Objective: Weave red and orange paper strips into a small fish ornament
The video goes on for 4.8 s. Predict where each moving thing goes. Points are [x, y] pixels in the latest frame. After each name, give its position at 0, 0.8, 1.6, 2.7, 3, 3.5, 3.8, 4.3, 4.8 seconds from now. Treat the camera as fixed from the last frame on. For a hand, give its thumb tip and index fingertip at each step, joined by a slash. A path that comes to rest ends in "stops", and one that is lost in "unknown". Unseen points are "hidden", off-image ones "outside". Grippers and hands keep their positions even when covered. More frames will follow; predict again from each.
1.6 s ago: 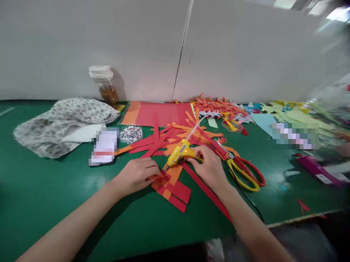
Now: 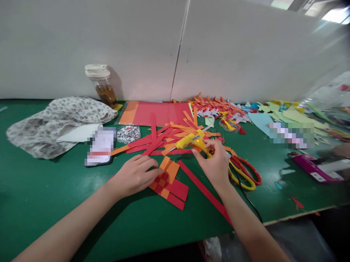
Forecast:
yellow hot glue gun: [192, 140] [192, 141] [193, 140] [181, 156] [180, 156] [181, 157] [180, 158] [182, 156] [193, 142]
left hand: [155, 174]/[162, 170] [156, 175]/[160, 174] [168, 184]/[168, 177] [161, 177]/[156, 181] [161, 177]/[156, 181] [161, 178]/[157, 180] [161, 178]/[156, 180] [161, 177]/[156, 181] [159, 177]/[164, 179]
right hand: [196, 149]/[206, 150] [195, 150]/[205, 150] [197, 149]/[206, 149] [192, 160]/[200, 161] [193, 160]/[199, 162] [191, 161]/[198, 161] [190, 162]/[198, 163] [191, 161]/[199, 163] [198, 150]/[207, 150]

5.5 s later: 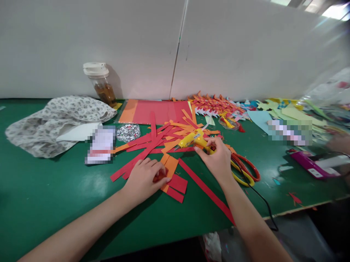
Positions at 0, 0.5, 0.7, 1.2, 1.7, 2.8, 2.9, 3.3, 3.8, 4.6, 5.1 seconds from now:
woven red and orange paper piece: [168, 178] [168, 177] [168, 177] [165, 177] [165, 167] [152, 150] [153, 149] [153, 150] [154, 150] [160, 147] [161, 147]
scissors with yellow and red handles: [238, 164] [238, 164] [238, 164] [238, 164] [238, 164] [233, 160] [232, 160] [254, 142] [202, 147] [188, 158] [192, 159]
left hand: [169, 178]/[162, 176] [171, 181]/[163, 176] [167, 174]/[159, 164] [165, 176]/[156, 165] [164, 170]/[157, 165] [151, 148]/[150, 144] [153, 150]/[151, 144] [155, 154]/[152, 145] [157, 154]/[153, 144] [163, 147]/[163, 146] [161, 149]/[161, 143]
right hand: [198, 147]/[208, 147] [198, 146]/[207, 147] [198, 146]/[206, 148] [195, 144]/[198, 145] [170, 154]/[175, 143] [237, 167]/[235, 159] [237, 167]/[237, 157] [255, 150]/[263, 139] [190, 148]/[203, 129] [176, 162]/[191, 140] [178, 163]/[194, 139]

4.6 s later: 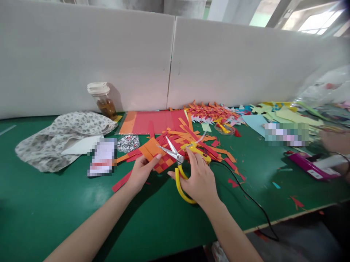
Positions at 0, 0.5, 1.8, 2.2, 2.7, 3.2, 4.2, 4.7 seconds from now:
woven red and orange paper piece: [158, 156] [158, 156] [157, 156] [157, 157] [158, 160] [160, 161] [165, 162] [165, 164]
scissors with yellow and red handles: [182, 166] [184, 166] [179, 171] [179, 171] [180, 180] stops
left hand: [160, 156]/[161, 155] [159, 158]/[158, 152] [159, 156]/[157, 148] [159, 155]/[158, 149] [160, 157]/[159, 151] [160, 157]/[162, 153] [162, 161]/[163, 156] [164, 163]/[163, 159]
right hand: [174, 170]/[186, 148] [175, 171]/[188, 147] [174, 173]/[182, 151] [174, 173]/[183, 151] [174, 184]/[184, 161] [175, 183]/[186, 162] [176, 183]/[187, 162] [176, 183]/[184, 159]

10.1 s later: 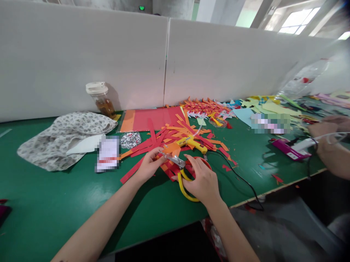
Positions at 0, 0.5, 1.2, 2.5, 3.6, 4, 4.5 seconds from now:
woven red and orange paper piece: [170, 161] [168, 155] [165, 152] [167, 156] stops
scissors with yellow and red handles: [184, 169] [190, 163] [185, 166] [183, 169] stops
left hand: [169, 156]/[167, 154] [165, 149]/[164, 150] [163, 149]/[161, 145] [166, 153]/[165, 148] stops
right hand: [179, 173]/[186, 155] [185, 166]/[194, 151] [182, 170]/[187, 154] [179, 175]/[183, 158] [179, 175]/[182, 161] [180, 174]/[183, 160] [181, 173]/[183, 160]

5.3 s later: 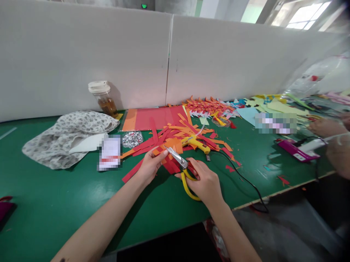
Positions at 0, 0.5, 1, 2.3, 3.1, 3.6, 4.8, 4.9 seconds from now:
scissors with yellow and red handles: [186, 168] [186, 168] [186, 168] [186, 167] [186, 168] [186, 167] [195, 162] [196, 162]
right hand: [184, 172]/[187, 159] [184, 171]/[187, 158] [184, 171]/[187, 158] [184, 171]/[188, 158] [184, 171]/[188, 158] [185, 169]/[188, 157] [190, 165]/[200, 151] [190, 165]/[201, 150]

